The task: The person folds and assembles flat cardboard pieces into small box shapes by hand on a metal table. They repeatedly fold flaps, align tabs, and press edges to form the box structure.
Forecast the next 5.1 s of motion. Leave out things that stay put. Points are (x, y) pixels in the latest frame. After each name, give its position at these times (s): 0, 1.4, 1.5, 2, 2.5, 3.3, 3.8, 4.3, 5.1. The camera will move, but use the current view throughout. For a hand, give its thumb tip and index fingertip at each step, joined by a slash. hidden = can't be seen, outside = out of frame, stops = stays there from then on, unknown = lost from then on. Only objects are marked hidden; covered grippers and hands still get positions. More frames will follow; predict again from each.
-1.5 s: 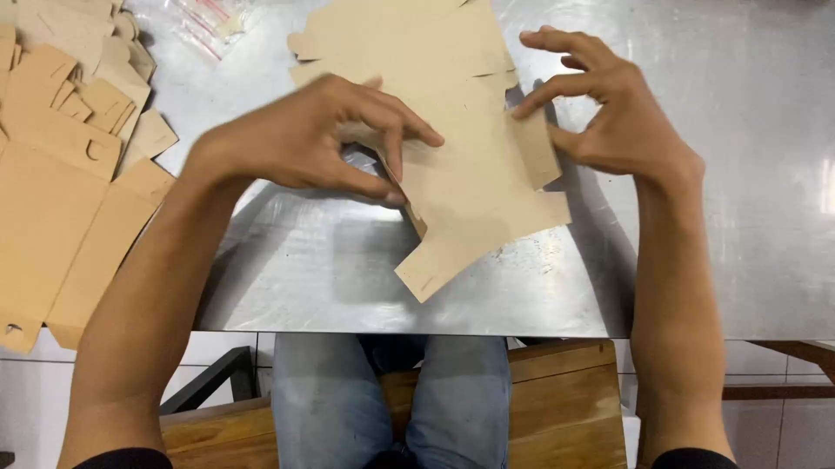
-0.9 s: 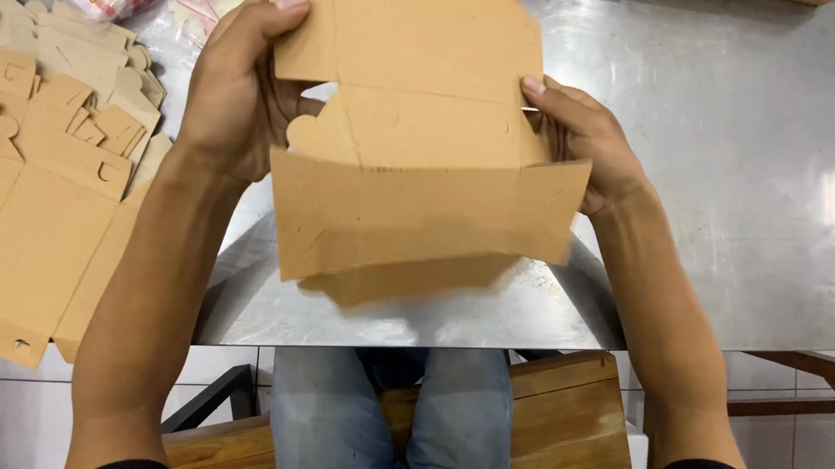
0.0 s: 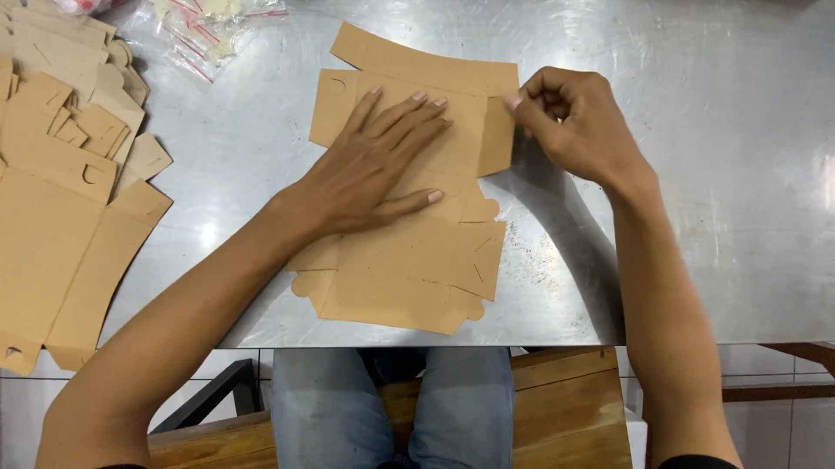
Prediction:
left hand: (440, 194)/(450, 123) (447, 198)/(457, 139) (447, 197)/(459, 133) (451, 207)/(460, 148) stops
right hand: (507, 98)/(523, 123) (479, 115)/(498, 56) (481, 106)/(499, 56) (486, 105)/(500, 54) (477, 154)/(496, 49) (482, 118)/(499, 48) (491, 102)/(500, 51) (472, 159)/(487, 45) (479, 121)/(497, 36)

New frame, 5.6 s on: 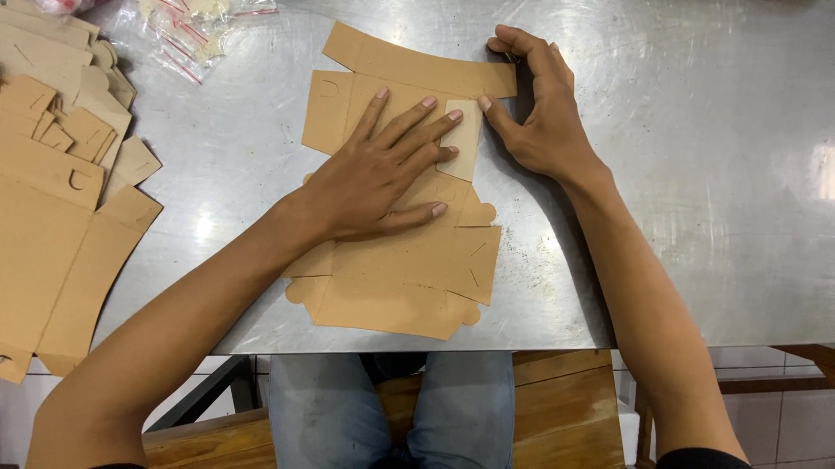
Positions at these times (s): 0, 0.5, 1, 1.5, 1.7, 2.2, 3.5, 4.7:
flat brown cardboard box blank: (402, 193) (401, 192) (402, 193) (402, 194) (403, 193) (398, 188) (444, 243) (447, 244)
left hand: (445, 209)/(451, 151) (445, 209)/(449, 152) (446, 209)/(452, 152) (445, 211)/(451, 150) (440, 205)/(447, 153) (328, 87)/(308, 67) (375, 156)/(387, 146) (386, 223)/(382, 139)
right hand: (483, 102)/(497, 34) (471, 143)/(496, 33) (465, 185)/(497, 33) (472, 127)/(498, 33) (479, 110)/(498, 35) (483, 97)/(482, 74) (437, 184)/(418, 187) (442, 180)/(408, 183)

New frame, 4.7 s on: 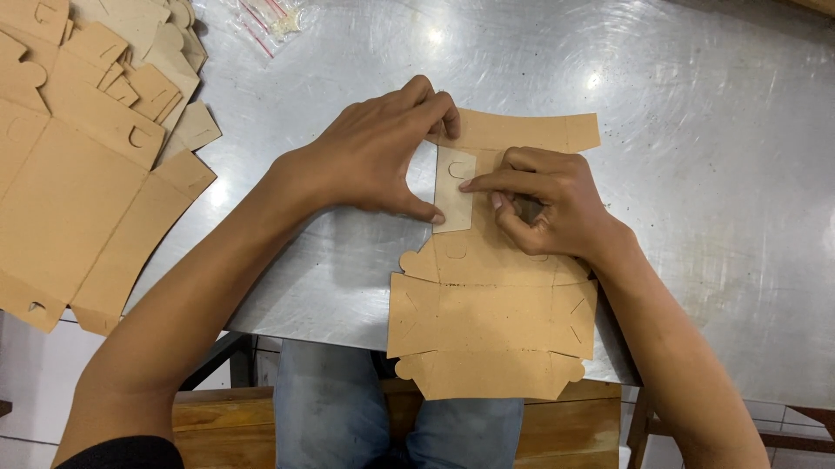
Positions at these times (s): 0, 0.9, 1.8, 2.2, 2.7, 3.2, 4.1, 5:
left hand: (435, 227)/(446, 141) (441, 166)/(446, 126) (439, 228)/(453, 131) (442, 174)/(449, 125) (438, 151)/(447, 120) (438, 187)/(450, 124) (438, 223)/(455, 124) (440, 157)/(447, 109)

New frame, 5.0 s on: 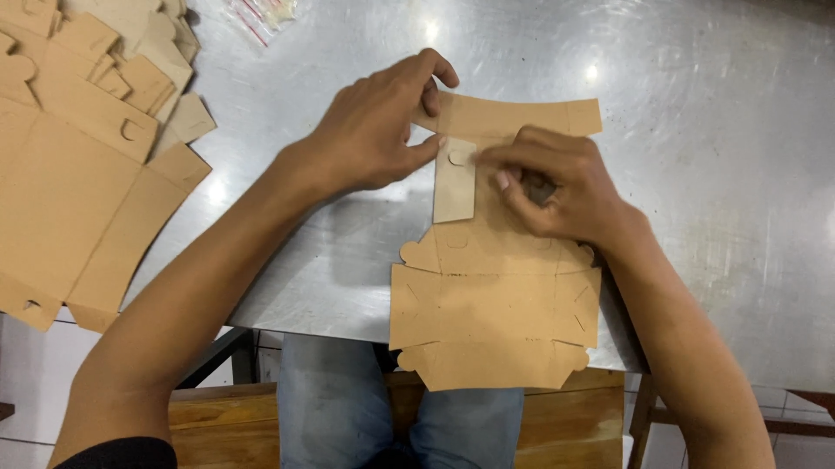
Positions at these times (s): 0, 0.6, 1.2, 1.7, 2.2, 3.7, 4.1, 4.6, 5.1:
flat brown cardboard box blank: (498, 248) (502, 246) (576, 128) (620, 104) (510, 134) (461, 148) stops
left hand: (440, 145)/(446, 95) (473, 214)/(435, 95) (468, 100)/outside (437, 65)/(446, 73) (467, 217)/(463, 223) (501, 234)/(519, 157) (497, 237)/(510, 161) (503, 244)/(511, 153) (517, 233)/(514, 159)
right hand: (497, 172)/(475, 164) (571, 173)/(606, 199) (720, 45)/(693, 97) (783, 88)/(789, 115) (611, 133)/(604, 138) (521, 170)/(516, 136) (521, 158)/(520, 94) (522, 131)/(526, 87) (524, 152)/(524, 88)

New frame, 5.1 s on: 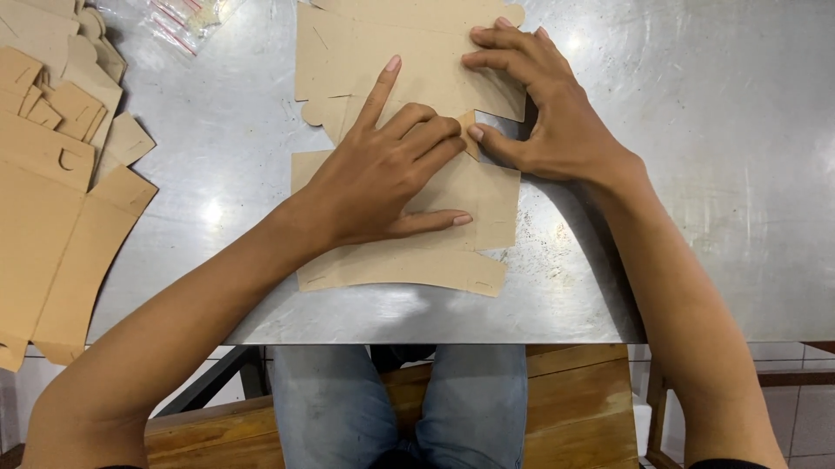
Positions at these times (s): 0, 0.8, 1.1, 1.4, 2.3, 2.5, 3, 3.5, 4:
right hand: (472, 129)/(462, 63) (473, 124)/(466, 51) (472, 111)/(469, 53) (471, 123)/(468, 52) (471, 133)/(470, 53) (475, 121)/(472, 55) (473, 132)/(470, 53) (471, 152)/(467, 53) (469, 126)/(470, 53)

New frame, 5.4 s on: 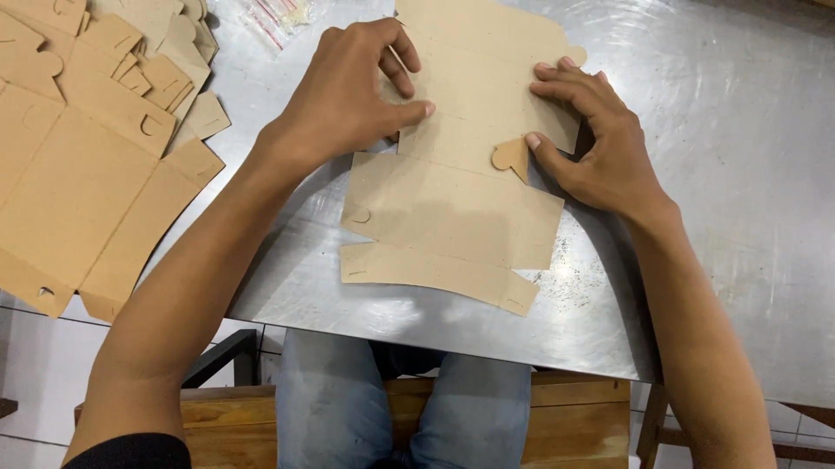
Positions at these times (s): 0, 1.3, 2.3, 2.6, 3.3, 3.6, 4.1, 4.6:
flat brown cardboard box blank: (459, 150) (519, 184) stops
left hand: (428, 112)/(409, 81) (465, 177)/(470, 131) (463, 167)/(468, 125) (464, 184)/(470, 129) (464, 175)/(471, 132) (464, 174)/(470, 130) (464, 185)/(472, 133) (466, 196)/(474, 134)
right hand: (531, 139)/(534, 88) (480, 175)/(500, 85) (476, 181)/(495, 86) (478, 180)/(498, 88) (479, 181)/(500, 90) (479, 182)/(499, 90) (487, 170)/(499, 92) (486, 172)/(497, 92)

